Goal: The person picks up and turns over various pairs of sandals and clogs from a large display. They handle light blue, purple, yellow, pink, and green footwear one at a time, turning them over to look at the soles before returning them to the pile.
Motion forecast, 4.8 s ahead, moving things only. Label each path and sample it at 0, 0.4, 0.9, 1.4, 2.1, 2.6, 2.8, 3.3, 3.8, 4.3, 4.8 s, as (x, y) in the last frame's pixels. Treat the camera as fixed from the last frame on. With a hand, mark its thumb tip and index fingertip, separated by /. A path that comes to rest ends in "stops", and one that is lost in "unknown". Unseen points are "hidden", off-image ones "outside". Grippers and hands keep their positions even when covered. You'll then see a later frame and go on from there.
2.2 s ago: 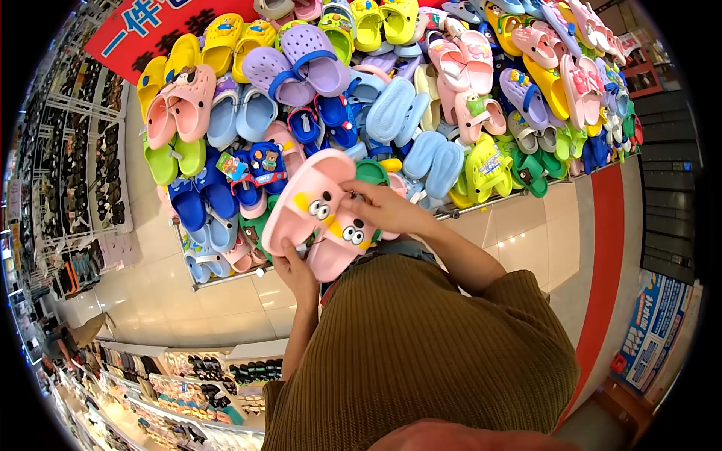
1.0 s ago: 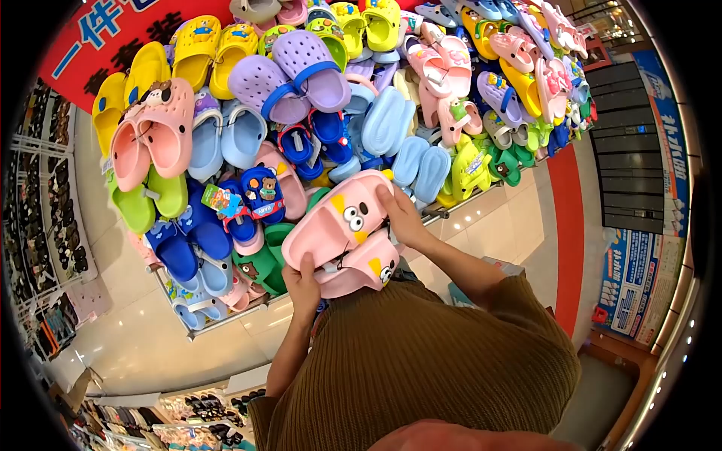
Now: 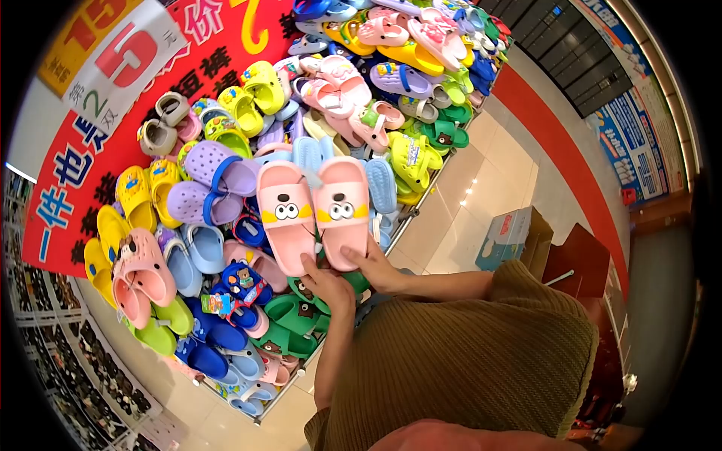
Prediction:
pair of pink slides with cartoon eyes: (315, 212) (351, 148) (303, 53) (302, 52) (292, 59) stops
pair of yellow clogs with blue charms: (253, 99) (253, 99) (253, 99) (253, 99) (250, 96) (259, 88) (283, 161) (327, 304) (334, 293) stops
left hand: (303, 257)/(305, 251) (344, 189)/(346, 187) (307, 71)/(317, 79) (301, 60)/(314, 80) (366, 264)/(369, 261) (349, 282)/(345, 273) (301, 298)/(292, 286) (300, 328)/(306, 307) (323, 329)/(323, 314) (315, 333)/(317, 313) (308, 337)/(309, 308)
right hand: (343, 247)/(345, 225) (382, 179)/(388, 161) (331, 46)/(335, 32) (329, 49)/(337, 35) (250, 110)/(247, 101) (269, 94)/(267, 86) (304, 163)/(285, 148) (353, 289)/(349, 290) (376, 284)/(371, 280) (345, 244)/(346, 247) (339, 256)/(348, 258)

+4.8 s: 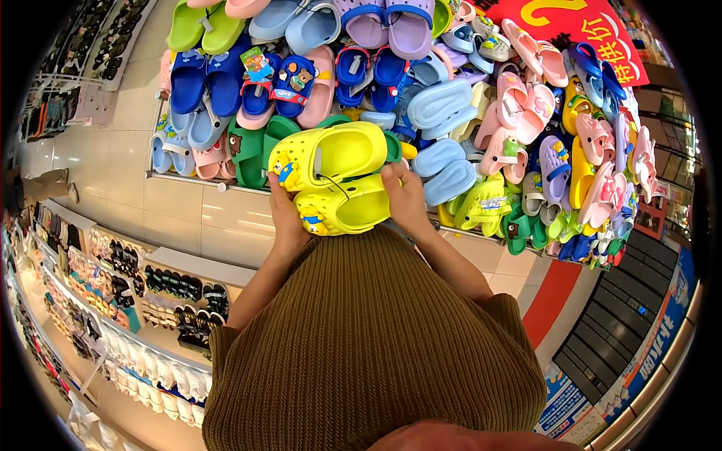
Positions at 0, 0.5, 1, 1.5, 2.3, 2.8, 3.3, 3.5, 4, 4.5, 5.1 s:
pair of yellow clogs with blue charms: (333, 180) (344, 188) (344, 190) (353, 169) (413, 173) (395, 183) (389, 179) (384, 182) (490, 152) (520, 158) (513, 167)
left hand: (269, 176)/(301, 163) (291, 167)/(310, 170) (289, 165)/(310, 161) (316, 141)/(329, 142) (372, 201)/(369, 195) (373, 176)/(365, 183) (376, 170)/(376, 176) (382, 191)/(379, 189) (424, 260)/(425, 247) (405, 220)/(399, 211) (398, 221)/(392, 214)
right hand: (380, 169)/(379, 180) (380, 146)/(375, 149) (374, 155)/(372, 149) (368, 191)/(368, 167) (410, 177)/(390, 164) (411, 172)/(388, 165) (381, 190)/(376, 160) (380, 198)/(378, 166) (492, 165)/(504, 156) (519, 163)/(522, 171) (517, 176)/(517, 183)

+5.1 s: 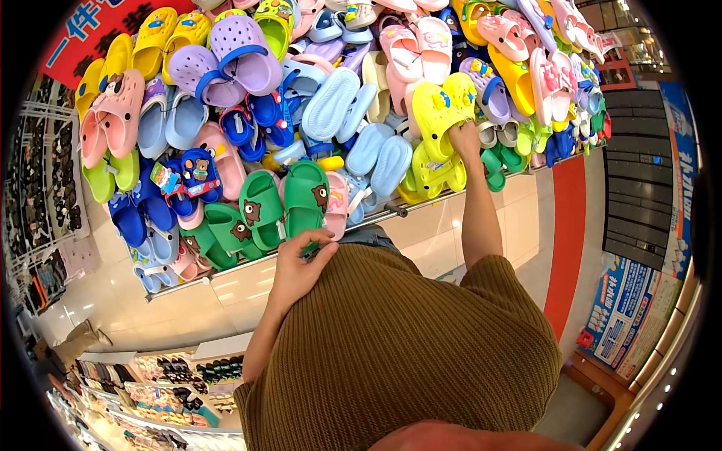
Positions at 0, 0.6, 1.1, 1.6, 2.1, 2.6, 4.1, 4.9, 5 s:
pair of light blue clogs with dark blue straps: (338, 106) (338, 106) (338, 106) (342, 114) (369, 139) (363, 136) (313, 206) (307, 203) (303, 203)
left hand: (334, 246)/(327, 242) (322, 240)/(318, 238) (333, 242)/(327, 239) (321, 244)/(315, 241) (328, 244)/(322, 240) (325, 242)/(320, 234) (265, 196)/(273, 190) (258, 187)/(273, 187) (257, 187)/(273, 188)
right hand: (451, 120)/(456, 126) (451, 141)/(468, 135) (359, 91)/(389, 74) (355, 88)/(357, 76) (371, 108)/(370, 109) (377, 116)/(370, 105) (337, 209)/(336, 198) (322, 205)/(320, 191) (315, 202)/(312, 185)

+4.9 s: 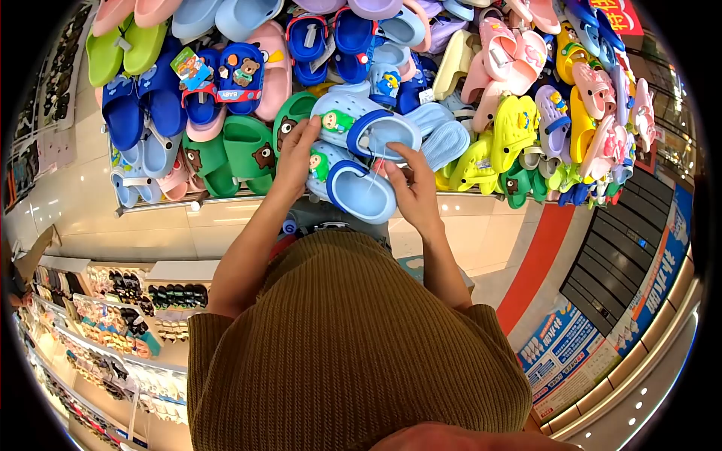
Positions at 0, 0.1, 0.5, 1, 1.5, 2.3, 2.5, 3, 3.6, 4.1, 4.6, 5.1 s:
pair of light blue clogs with dark blue straps: (360, 156) (358, 155) (357, 156) (360, 155) (325, 153) (331, 207) (329, 218) (336, 176) (342, 177) (391, 190) (550, 92) (536, 86)
left hand: (312, 117)/(324, 123) (313, 117)/(325, 124) (317, 121)/(325, 134) (304, 120)/(321, 121) (267, 121)/(306, 117) (299, 159)/(317, 136) (303, 153)/(328, 139) (295, 160)/(285, 123) (292, 156)/(286, 120) (381, 178)/(361, 135) (378, 194)/(374, 173) (356, 199)/(354, 184)
right hand: (387, 167)/(387, 150) (386, 162)/(388, 142) (365, 163)/(384, 149) (406, 196)/(410, 204) (391, 192)/(410, 173) (351, 205)/(366, 176) (354, 213)/(363, 184) (365, 206)/(389, 171) (358, 227)/(384, 175) (398, 222)/(405, 201) (559, 101)/(570, 105) (539, 91)/(548, 94)

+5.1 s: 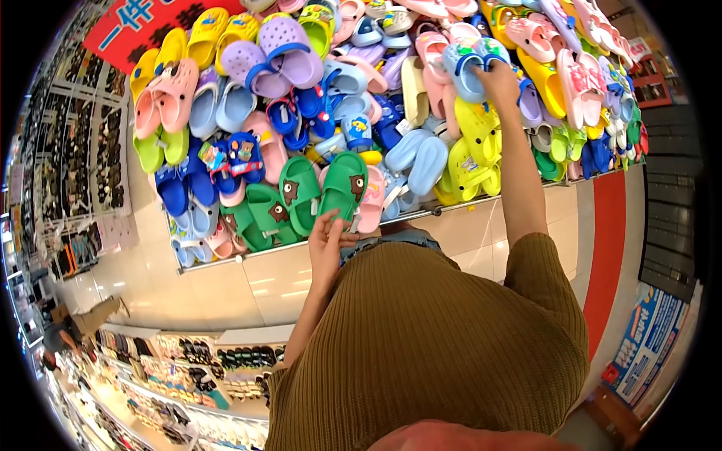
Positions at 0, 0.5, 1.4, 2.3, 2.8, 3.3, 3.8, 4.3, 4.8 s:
pair of green bear slides: (323, 193) (323, 192) (317, 179) (286, 191) (326, 200) (342, 208) (351, 213) (350, 213) (353, 206)
left hand: (338, 220)/(338, 211) (322, 216)/(311, 209) (332, 196)/(320, 187) (291, 192)/(289, 169) (316, 214)/(311, 198) (347, 230)/(342, 207) (311, 208)/(318, 198) (310, 222)/(302, 217) (315, 214)/(320, 210)
right hand: (474, 70)/(489, 68) (409, 145)/(419, 130) (351, 211)/(361, 173) (364, 187)/(368, 166) (360, 159)/(348, 162) (369, 177)/(371, 176) (381, 174)/(383, 170) (382, 183)/(387, 175) (391, 181)/(380, 179)

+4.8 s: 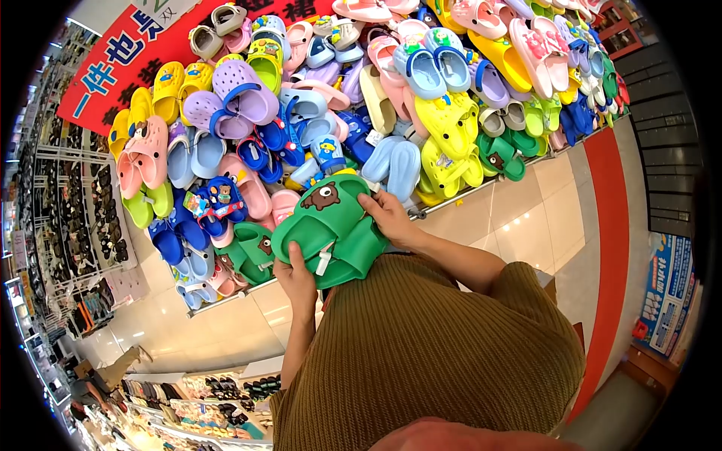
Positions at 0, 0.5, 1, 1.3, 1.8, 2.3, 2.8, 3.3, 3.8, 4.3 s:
pair of green bear slides: (331, 229) (302, 175) (363, 167) (365, 137) (378, 10) outside outside outside outside hidden
left hand: (293, 244)/(299, 238) (276, 199)/(271, 194) (375, 214)/(351, 204) (388, 219)/(364, 190) (353, 243)/(348, 234) (334, 248)/(334, 246) (328, 243)/(329, 241) (329, 239)/(322, 235) (325, 227)/(322, 226) (338, 241)/(332, 232)
right hand: (360, 197)/(350, 197) (330, 228)/(331, 208) (368, 171)/(369, 153) (374, 145)/(377, 120) (381, 3)/(394, 3) outside (339, 1)/outside (356, 220)/(363, 197) (344, 227)/(346, 217) (340, 199)/(350, 173)

